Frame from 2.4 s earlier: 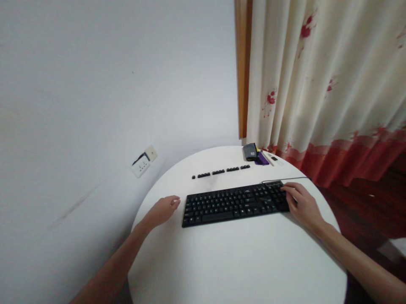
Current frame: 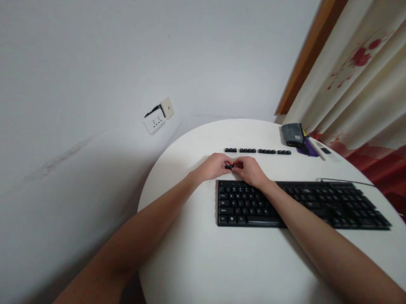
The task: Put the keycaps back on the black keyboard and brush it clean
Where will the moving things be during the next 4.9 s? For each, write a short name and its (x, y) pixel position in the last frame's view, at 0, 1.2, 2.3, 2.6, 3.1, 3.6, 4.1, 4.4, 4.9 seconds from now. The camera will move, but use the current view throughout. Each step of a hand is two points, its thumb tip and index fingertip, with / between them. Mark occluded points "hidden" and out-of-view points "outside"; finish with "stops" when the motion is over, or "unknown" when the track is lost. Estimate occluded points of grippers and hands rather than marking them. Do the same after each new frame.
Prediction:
black keycap: (226, 166) (228, 167) (222, 175) (223, 181) (223, 184) hidden hidden hidden hidden
black keycap: (232, 166) (231, 168) (231, 168) (231, 168) (230, 168) (231, 164) (233, 181) stops
left hand: (231, 171)/(234, 167) (227, 170)/(231, 168) (221, 176)/(222, 174) (220, 182)/(223, 181) (222, 186)/(225, 183) (225, 182)/(224, 183) (227, 182)/(225, 182) stops
right hand: (233, 170)/(232, 168) (232, 170)/(231, 169) (231, 170)/(229, 169) (232, 170)/(230, 169) (231, 170)/(230, 171) (233, 164)/(231, 166) (235, 181)/(236, 185) (234, 184)/(236, 184) (233, 180)/(234, 182)

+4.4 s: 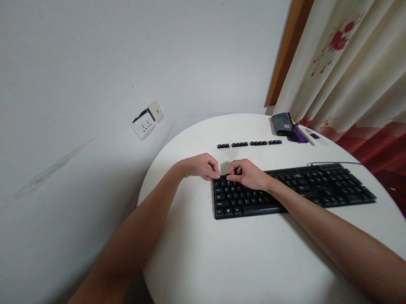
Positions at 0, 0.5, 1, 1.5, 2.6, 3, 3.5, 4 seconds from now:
black keycap: (219, 146) (219, 146) (219, 146) (219, 146) (221, 154) (226, 159) (230, 165) (227, 162)
black keycap: (223, 146) (223, 146) (223, 146) (223, 146) (225, 153) (231, 160) (235, 164) (236, 163)
left hand: (221, 179)/(218, 178) (222, 179)/(219, 177) (220, 179)/(223, 175) (224, 160)/(221, 166) (223, 155)/(227, 153) (230, 161)/(234, 160) (231, 167)/(237, 166) (229, 166)/(233, 164)
right hand: (227, 178)/(229, 178) (226, 174)/(227, 176) (226, 174)/(228, 176) (231, 167)/(229, 174) (230, 167)/(230, 174) (237, 163)/(233, 158) (235, 168)/(231, 164) (237, 165)/(233, 161)

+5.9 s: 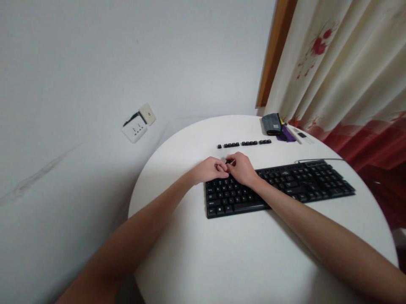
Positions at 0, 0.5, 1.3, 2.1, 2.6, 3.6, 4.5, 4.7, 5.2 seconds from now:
black keyboard: (277, 187) (277, 187) (277, 187) (277, 187) (277, 187) (274, 188) (267, 186) stops
black keycap: (227, 162) (230, 155) (230, 174) (232, 173) hidden hidden hidden hidden hidden
left hand: (229, 177)/(227, 174) (231, 177)/(230, 175) (230, 172)/(230, 174) (233, 177)/(230, 175) (233, 174)/(229, 175) (244, 212)/(246, 171) (228, 168)/(226, 153) (220, 152)/(218, 142) (225, 149)/(226, 148)
right hand: (229, 164)/(225, 160) (230, 157)/(228, 151) (232, 175)/(231, 175) (232, 173)/(231, 176) (232, 173)/(231, 174) (242, 158)/(236, 159) (235, 168)/(232, 166) stops

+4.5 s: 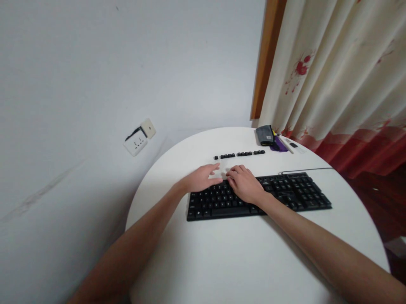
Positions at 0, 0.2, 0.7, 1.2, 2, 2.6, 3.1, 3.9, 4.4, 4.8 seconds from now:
black keycap: (216, 157) (216, 157) (217, 157) (220, 175) (218, 177) (220, 181) (220, 180) hidden hidden hidden
black keycap: (222, 156) (222, 156) (221, 158) (226, 175) (229, 173) (228, 176) (227, 178) (227, 179) stops
left hand: (222, 179)/(221, 164) (216, 163)/(214, 153) (220, 160)/(221, 159) (226, 177)/(230, 175) (221, 178)/(224, 176) (222, 182)/(225, 180) (220, 181)/(223, 180) stops

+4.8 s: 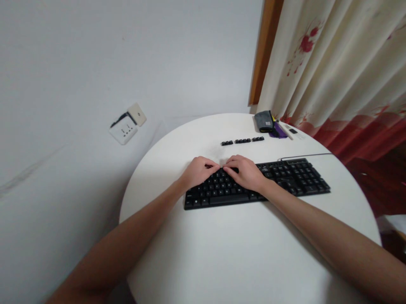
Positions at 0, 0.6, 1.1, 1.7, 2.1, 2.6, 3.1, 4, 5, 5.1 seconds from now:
left hand: (219, 167)/(221, 170) (228, 185)/(222, 170) (230, 177)/(227, 170) (224, 169)/(227, 170) (223, 169)/(225, 174) (224, 170)/(224, 175) (225, 170)/(225, 175) (220, 167)/(229, 166) (223, 149)/(222, 139) (226, 148)/(226, 139)
right hand: (225, 169)/(223, 172) (225, 168)/(224, 171) (226, 168)/(223, 170) (228, 168)/(227, 170) (226, 164)/(230, 173) (225, 163)/(230, 173) (225, 166)/(228, 172) (248, 150)/(240, 151) (239, 166)/(236, 169) (239, 165)/(235, 169)

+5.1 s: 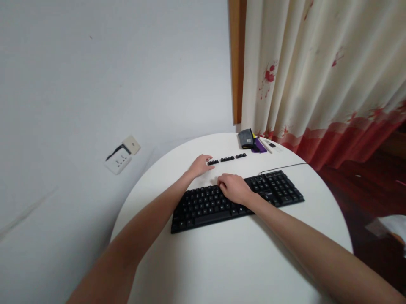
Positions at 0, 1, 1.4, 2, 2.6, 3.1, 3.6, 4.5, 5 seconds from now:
black keycap: (210, 163) (212, 179) (214, 185) (214, 188) (215, 187) hidden hidden hidden hidden
black keycap: (213, 162) (217, 178) (222, 173) (222, 174) (222, 174) (222, 175) (220, 177) (220, 178) (221, 184)
left hand: (214, 167)/(213, 159) (217, 182)/(217, 177) (217, 187)/(217, 183) (216, 187)/(219, 188) (216, 186)/(218, 186) (217, 188)/(217, 189) (215, 188)/(218, 191) (216, 186)/(218, 189) (215, 186)/(219, 186)
right hand: (223, 184)/(220, 187) (218, 181)/(218, 181) (222, 176)/(219, 176) (221, 177)/(218, 176) (221, 177)/(218, 176) (221, 177)/(218, 177) (220, 179)/(217, 180) (220, 181)/(217, 181) (219, 184)/(220, 186)

